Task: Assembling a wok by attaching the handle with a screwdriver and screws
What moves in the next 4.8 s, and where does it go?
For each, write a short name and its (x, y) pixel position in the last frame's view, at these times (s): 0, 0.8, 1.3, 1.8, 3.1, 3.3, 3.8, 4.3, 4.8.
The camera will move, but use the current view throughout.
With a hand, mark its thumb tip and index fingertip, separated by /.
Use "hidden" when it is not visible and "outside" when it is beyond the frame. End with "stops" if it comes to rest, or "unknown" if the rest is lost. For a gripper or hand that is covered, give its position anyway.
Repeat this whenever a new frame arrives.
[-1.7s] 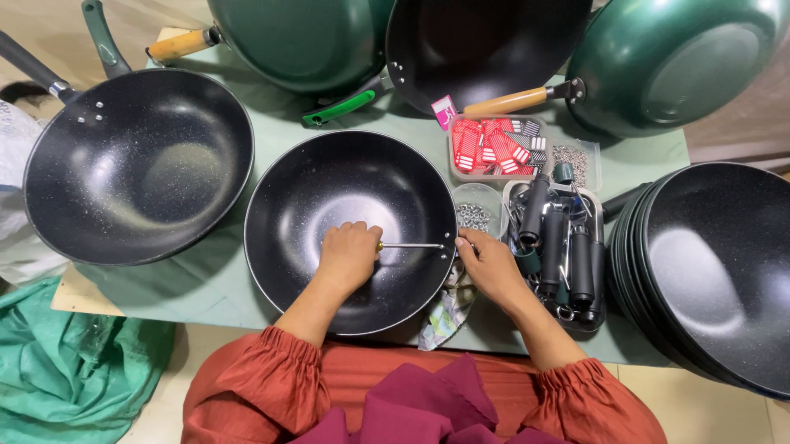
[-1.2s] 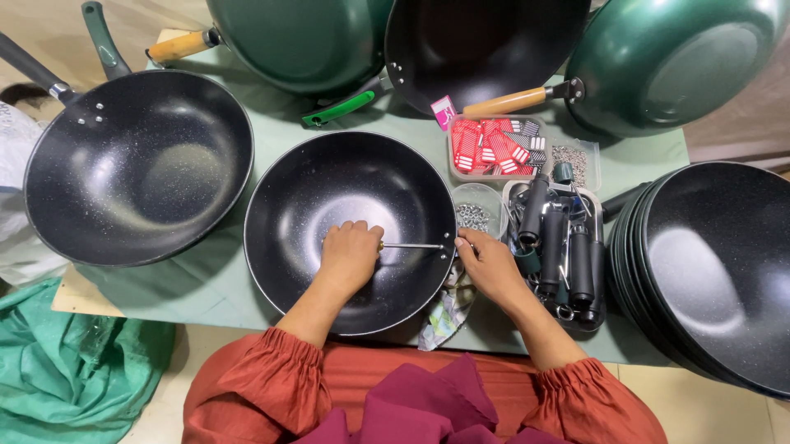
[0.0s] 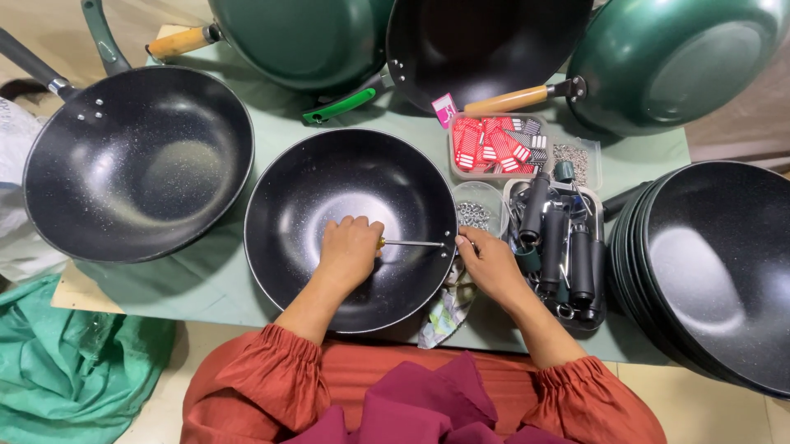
yellow-handled screwdriver: (385, 242) (386, 240) (386, 236) (385, 235) (386, 226) stops
left hand: (375, 253)/(377, 235) (374, 246)/(377, 238) (369, 242)/(373, 230) (366, 244)/(366, 223) (359, 200)/(346, 201) (358, 201)/(338, 197) (363, 201)/(349, 184) (359, 206)/(341, 190) (354, 197)/(339, 186)

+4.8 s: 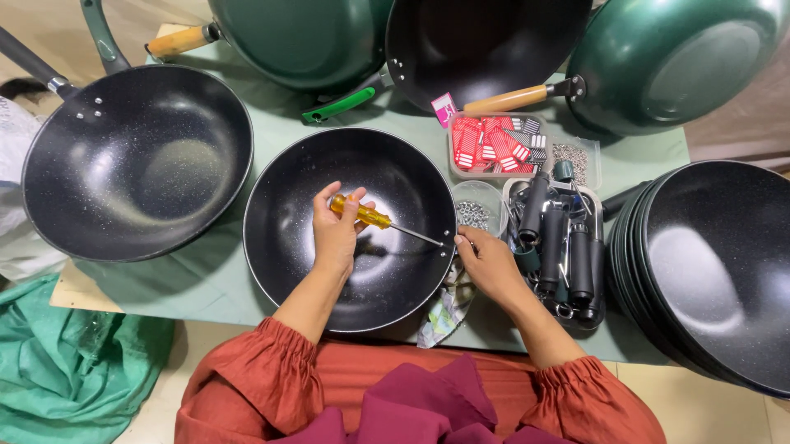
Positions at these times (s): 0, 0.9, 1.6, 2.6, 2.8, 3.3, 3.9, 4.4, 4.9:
left hand: (354, 197)/(339, 185) (351, 195)/(348, 188) (334, 195)/(348, 190) (359, 197)/(355, 192) (359, 198)/(354, 192) (362, 205)/(348, 195) (367, 201)/(350, 196) (367, 199)/(353, 192) (360, 204)/(345, 189)

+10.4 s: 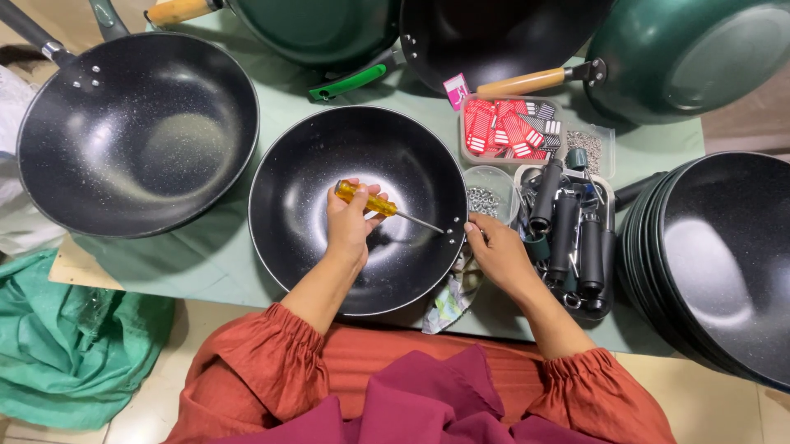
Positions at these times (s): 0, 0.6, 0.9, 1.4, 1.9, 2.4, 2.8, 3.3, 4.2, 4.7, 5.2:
left hand: (362, 188)/(355, 182) (362, 187)/(357, 182) (364, 188)/(359, 182) (364, 188)/(360, 183) (365, 188)/(360, 183) (374, 191)/(360, 182) (378, 190)/(361, 183) (377, 191)/(360, 182) (369, 187)/(352, 176) stops

